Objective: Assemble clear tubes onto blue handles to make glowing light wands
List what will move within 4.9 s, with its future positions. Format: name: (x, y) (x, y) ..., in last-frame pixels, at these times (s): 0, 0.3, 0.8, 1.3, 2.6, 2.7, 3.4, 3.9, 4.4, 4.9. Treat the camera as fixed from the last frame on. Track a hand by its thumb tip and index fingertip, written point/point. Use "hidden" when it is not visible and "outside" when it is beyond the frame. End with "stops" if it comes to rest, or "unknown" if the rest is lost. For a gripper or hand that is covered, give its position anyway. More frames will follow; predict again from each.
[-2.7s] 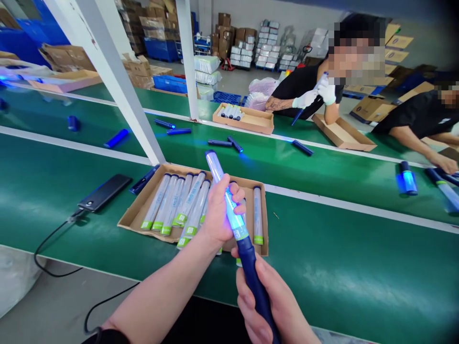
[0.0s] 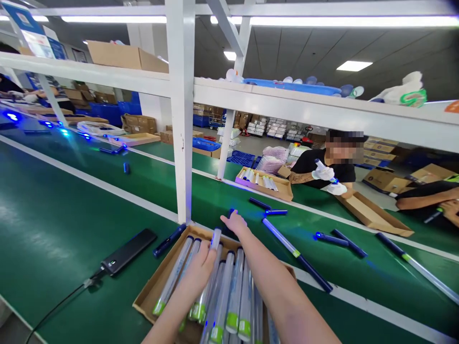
clear tube with green band: (209, 263) (206, 257) (255, 286) (276, 306) outside (338, 309) (313, 231) stops
dark blue wand handle: (231, 216) (251, 227) outside outside outside outside (351, 324) (344, 274) stops
clear tube with green band: hidden hidden hidden hidden hidden hidden (206, 272) (230, 259) (252, 260) (248, 261)
dark blue wand handle: (126, 168) (126, 168) (126, 168) (126, 168) (126, 168) (126, 168) (289, 231) outside outside outside
left hand: (217, 247)/(218, 249) (206, 224)/(211, 230) (238, 236)/(245, 250) (260, 256)/(264, 264) outside (321, 298)/(309, 283) (239, 269)/(231, 261) (248, 239)/(251, 241) (266, 237)/(265, 250) (262, 245)/(263, 246)
right hand: (224, 217)/(228, 214) (242, 226)/(244, 226) outside outside outside (319, 338)/(312, 299) (284, 227)/(286, 225) (337, 324)/(306, 309) outside outside

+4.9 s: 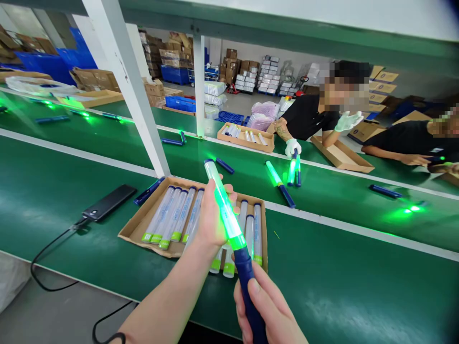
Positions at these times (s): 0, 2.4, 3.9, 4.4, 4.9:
clear tube with green band: (225, 204) (383, 188) (383, 188) (383, 188) hidden
dark blue wand handle: (250, 291) (397, 211) (397, 211) (397, 211) hidden
dark blue wand handle: (224, 166) (296, 165) (271, 297) hidden hidden
left hand: (218, 175)/(222, 178) (194, 208)/(190, 203) (219, 178)/(228, 189) (367, 300)/(344, 279) unknown
right hand: (247, 276)/(239, 266) (288, 169)/(290, 167) (249, 277)/(245, 245) unknown

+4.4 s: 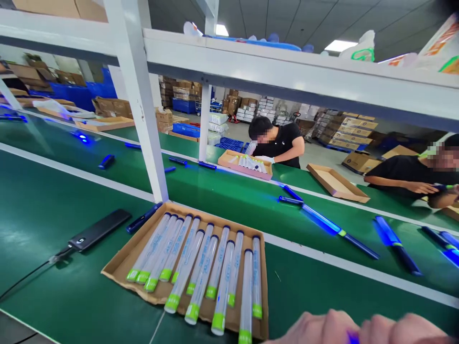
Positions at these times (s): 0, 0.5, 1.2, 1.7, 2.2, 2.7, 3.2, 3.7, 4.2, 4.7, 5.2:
clear tube with green band: hidden hidden (168, 241) (174, 231) (181, 220) (201, 229) (203, 231) (201, 230) (212, 232) (231, 241) (249, 244)
dark blue wand handle: (169, 170) (169, 170) (179, 178) (191, 188) (196, 225) outside (222, 315) (222, 309) (235, 341) outside outside

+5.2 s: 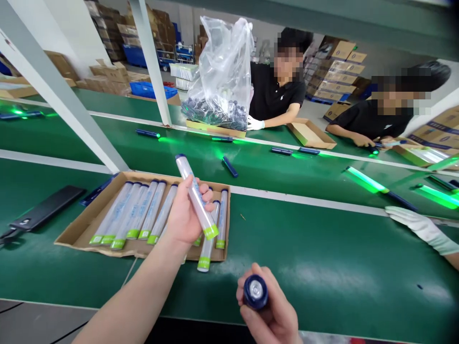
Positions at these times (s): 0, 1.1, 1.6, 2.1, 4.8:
clear tube with green band: (196, 197) hidden hidden (147, 159) (221, 157)
dark blue wand handle: (255, 292) (294, 229) (262, 233) stops
dark blue wand handle: (229, 166) (229, 166) (272, 162) (249, 165) (237, 176)
right hand: (246, 314)/(250, 274) (298, 225)/(293, 210) (268, 169)/(273, 165) (263, 189)/(259, 179) (225, 164)/(228, 162)

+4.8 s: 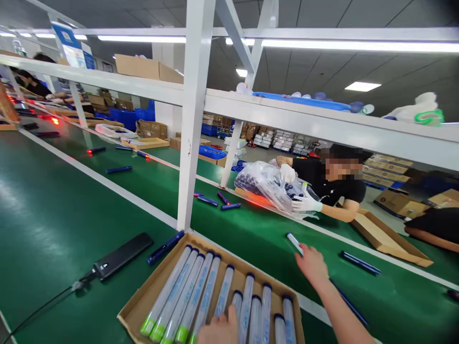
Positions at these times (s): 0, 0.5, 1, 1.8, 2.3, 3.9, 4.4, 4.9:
clear tube with green band: (301, 250) (329, 261) stops
dark blue wand handle: (351, 306) (364, 299) stops
clear tube with green band: hidden hidden (205, 276) (268, 302) (273, 314) hidden outside outside
dark blue wand handle: (230, 206) (245, 215) (261, 227) outside outside hidden hidden outside
right hand: (287, 248)/(290, 245) (236, 212)/(240, 211) (254, 222)/(255, 224) outside outside unknown

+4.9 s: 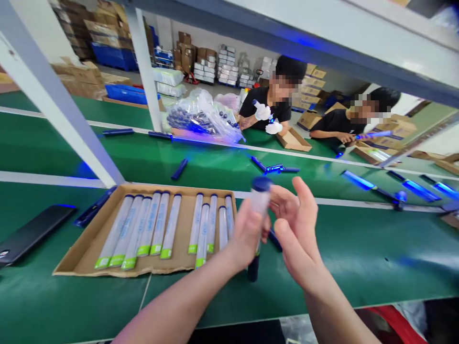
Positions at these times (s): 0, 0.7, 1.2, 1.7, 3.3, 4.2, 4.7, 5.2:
clear tube with green band: (258, 215) (227, 210) (227, 209) (228, 208) (285, 168) (285, 168) hidden hidden
dark blue wand handle: (253, 269) (259, 276) (255, 261) (252, 250) (298, 185) (298, 185) hidden hidden
clear tube with green band: hidden hidden hidden hidden (214, 206) (224, 210) hidden hidden
dark blue wand handle: (179, 169) (179, 169) (179, 169) (179, 169) (240, 283) (256, 284) hidden hidden
left hand: (255, 209)/(267, 217) (212, 183)/(231, 200) unknown
right hand: (282, 217)/(281, 190) (250, 275)/(241, 259) unknown

